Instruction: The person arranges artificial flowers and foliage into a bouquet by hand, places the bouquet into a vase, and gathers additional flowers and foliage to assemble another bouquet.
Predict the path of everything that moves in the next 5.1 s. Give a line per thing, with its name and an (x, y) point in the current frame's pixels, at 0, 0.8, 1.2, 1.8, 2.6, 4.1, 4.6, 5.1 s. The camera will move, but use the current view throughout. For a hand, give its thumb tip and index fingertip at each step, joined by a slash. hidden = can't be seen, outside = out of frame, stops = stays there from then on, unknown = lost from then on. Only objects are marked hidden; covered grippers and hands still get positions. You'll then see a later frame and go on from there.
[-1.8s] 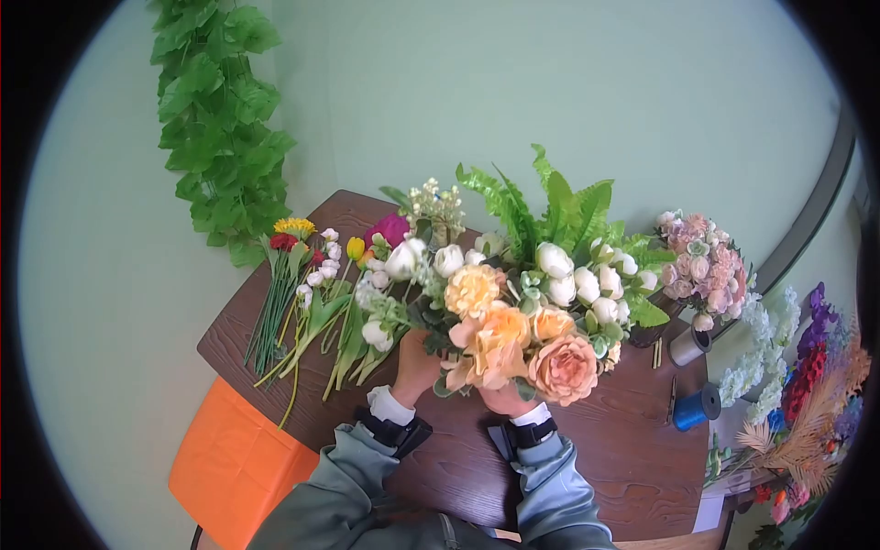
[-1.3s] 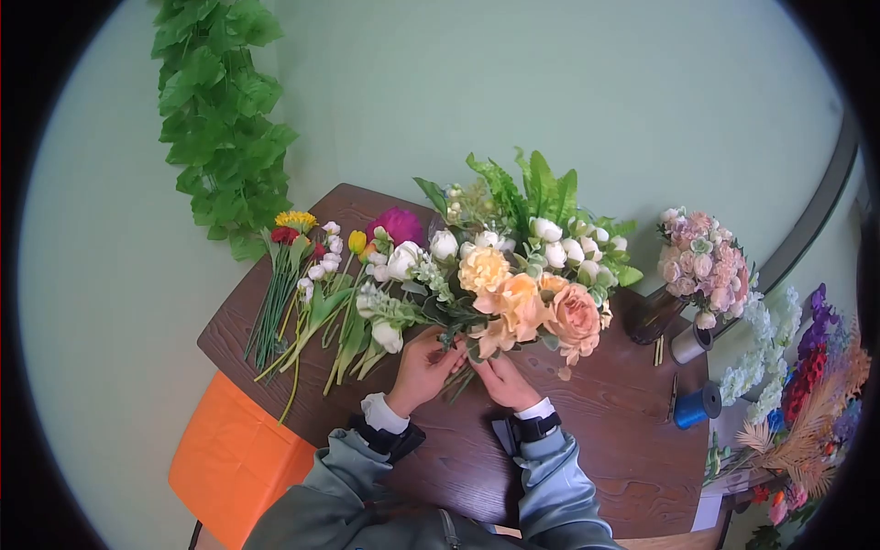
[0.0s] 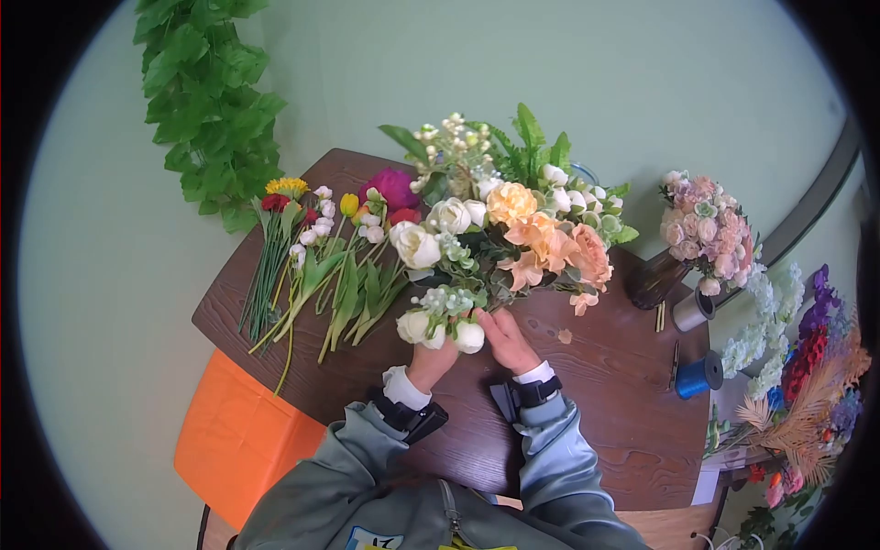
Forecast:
bouquet of peach and white flowers with fern leaves: (498, 241) (508, 245) (506, 239) (515, 245) (502, 243) (511, 258) (542, 243) (526, 262)
left hand: (461, 313)/(463, 304) (448, 284)/(440, 263) (450, 280)/(458, 274) (462, 296)/(460, 282) (438, 275)/(441, 257) (453, 324)/(442, 291) (430, 299)/(447, 290) (434, 350)/(430, 329)
right hand: (478, 312)/(464, 313) (474, 315)/(465, 303) (474, 310)/(466, 302) (467, 324)/(478, 297) (461, 324)/(457, 309) (500, 327)/(495, 308) (476, 326)/(473, 309) (503, 324)/(500, 306)

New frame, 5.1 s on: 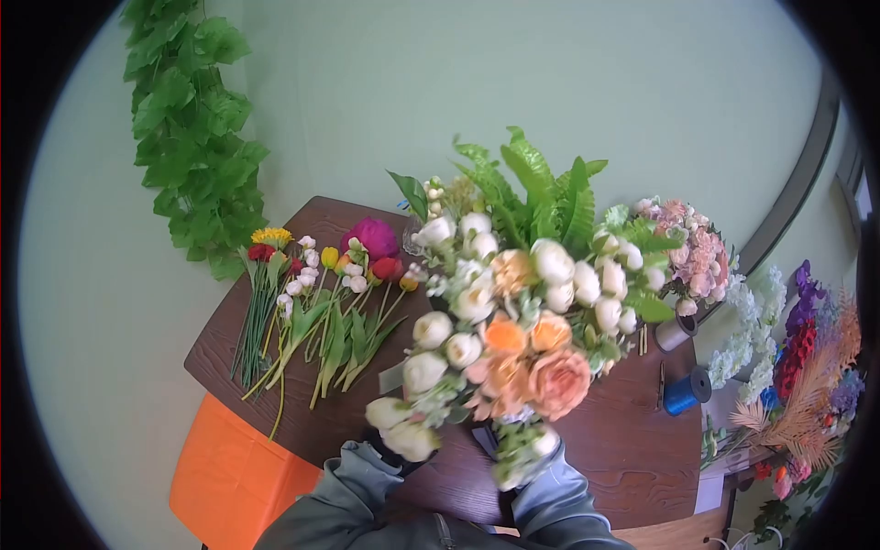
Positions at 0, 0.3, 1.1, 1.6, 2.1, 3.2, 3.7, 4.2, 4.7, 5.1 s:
bouquet of peach and white flowers with fern leaves: (506, 302) (508, 302) (497, 289) (472, 289) (433, 268) (496, 286) (459, 260) (449, 257) (446, 264) (442, 256)
left hand: (422, 391)/(417, 371) (429, 390)/(426, 370) (445, 366)/(453, 351) (444, 380)/(450, 358) (452, 346)/(456, 340) (483, 360)/(479, 334) (471, 351)/(458, 339) (466, 351)/(449, 341) (461, 345)/(456, 338) (456, 349)/(449, 336)
right hand: (487, 364)/(482, 347) (503, 368)/(498, 354) (473, 374)/(462, 349) (459, 389)/(456, 365) (447, 371)/(438, 349) (467, 345)/(451, 342) (439, 334)/(449, 330) (444, 321)/(448, 320) (450, 335)/(449, 329) (455, 315)/(453, 315)

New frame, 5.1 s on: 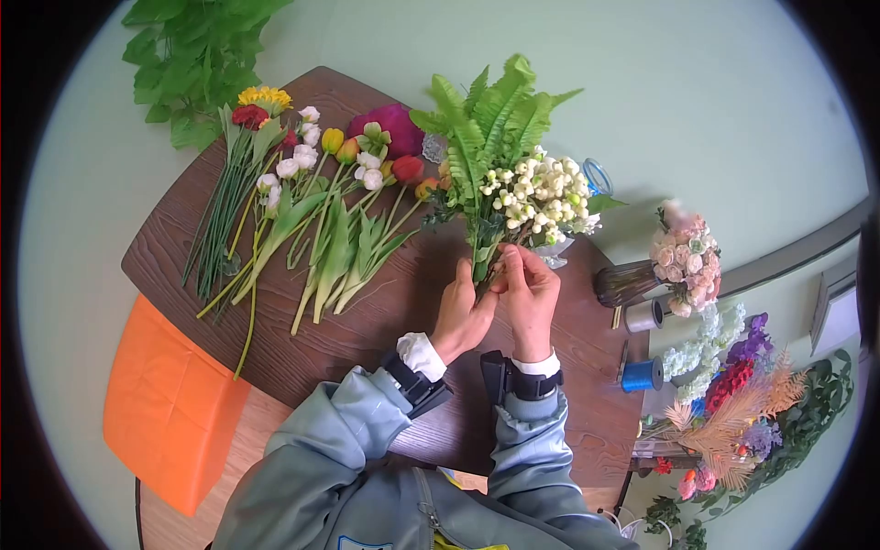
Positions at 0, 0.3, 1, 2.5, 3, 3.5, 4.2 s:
bouquet of peach and white flowers with fern leaves: (506, 181) (496, 170) (572, 237) (574, 216) (529, 149) (473, 99) (424, 74)
yellow tulip with green leaves: (290, 216) (290, 216) (290, 216) (290, 216) (290, 216) (290, 216) (313, 244)
left hand: (491, 287)/(482, 270) (475, 280)/(466, 260) (498, 337)/(498, 336) (505, 303)/(515, 286) (497, 261)/(491, 281) (460, 247)/(455, 269) (409, 233)/(403, 274)
right hand: (509, 252)/(500, 250) (516, 263)/(512, 261) (512, 323)/(488, 293) (500, 316)/(497, 278) (441, 276)/(436, 257) (342, 244)/(331, 223) (362, 241)/(335, 230)

